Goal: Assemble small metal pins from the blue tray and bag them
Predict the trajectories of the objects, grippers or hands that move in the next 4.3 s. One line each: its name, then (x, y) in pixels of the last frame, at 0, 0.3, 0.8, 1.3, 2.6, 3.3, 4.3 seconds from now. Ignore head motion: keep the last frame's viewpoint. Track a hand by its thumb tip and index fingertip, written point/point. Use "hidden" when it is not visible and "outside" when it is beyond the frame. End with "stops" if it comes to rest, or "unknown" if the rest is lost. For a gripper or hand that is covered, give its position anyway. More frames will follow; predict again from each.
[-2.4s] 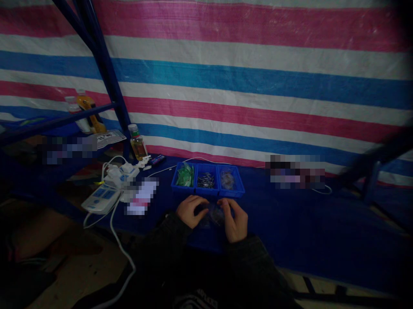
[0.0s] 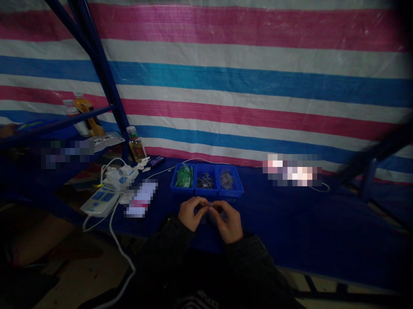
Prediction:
right hand: (213, 208)/(211, 206) (215, 208)/(210, 209) (214, 208)/(213, 213) (218, 207)/(213, 210) (213, 210)/(212, 211) (217, 207)/(220, 203) (217, 208)/(216, 206)

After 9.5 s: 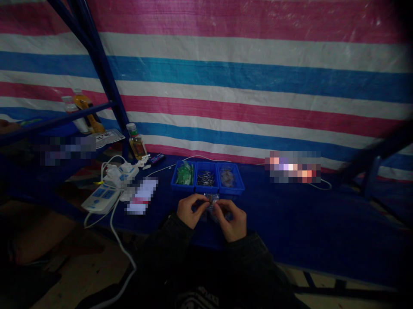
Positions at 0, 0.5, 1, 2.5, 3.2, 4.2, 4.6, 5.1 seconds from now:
right hand: (217, 206)/(215, 204) (215, 206)/(213, 202) (216, 206)/(212, 205) (225, 200)/(228, 187) (220, 202)/(216, 202) (209, 208)/(208, 203) (210, 208)/(208, 203) (219, 204)/(216, 205)

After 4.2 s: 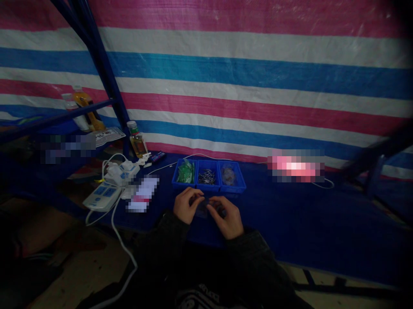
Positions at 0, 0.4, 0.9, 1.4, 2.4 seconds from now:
left hand: (202, 198)/(204, 196) (211, 201)/(210, 199) (212, 201)/(211, 201) (213, 203)/(213, 204) (212, 204)/(213, 205)
right hand: (209, 206)/(209, 202) (210, 207)/(209, 201) (220, 202)/(217, 203) (219, 203)/(216, 205) (217, 204)/(216, 208)

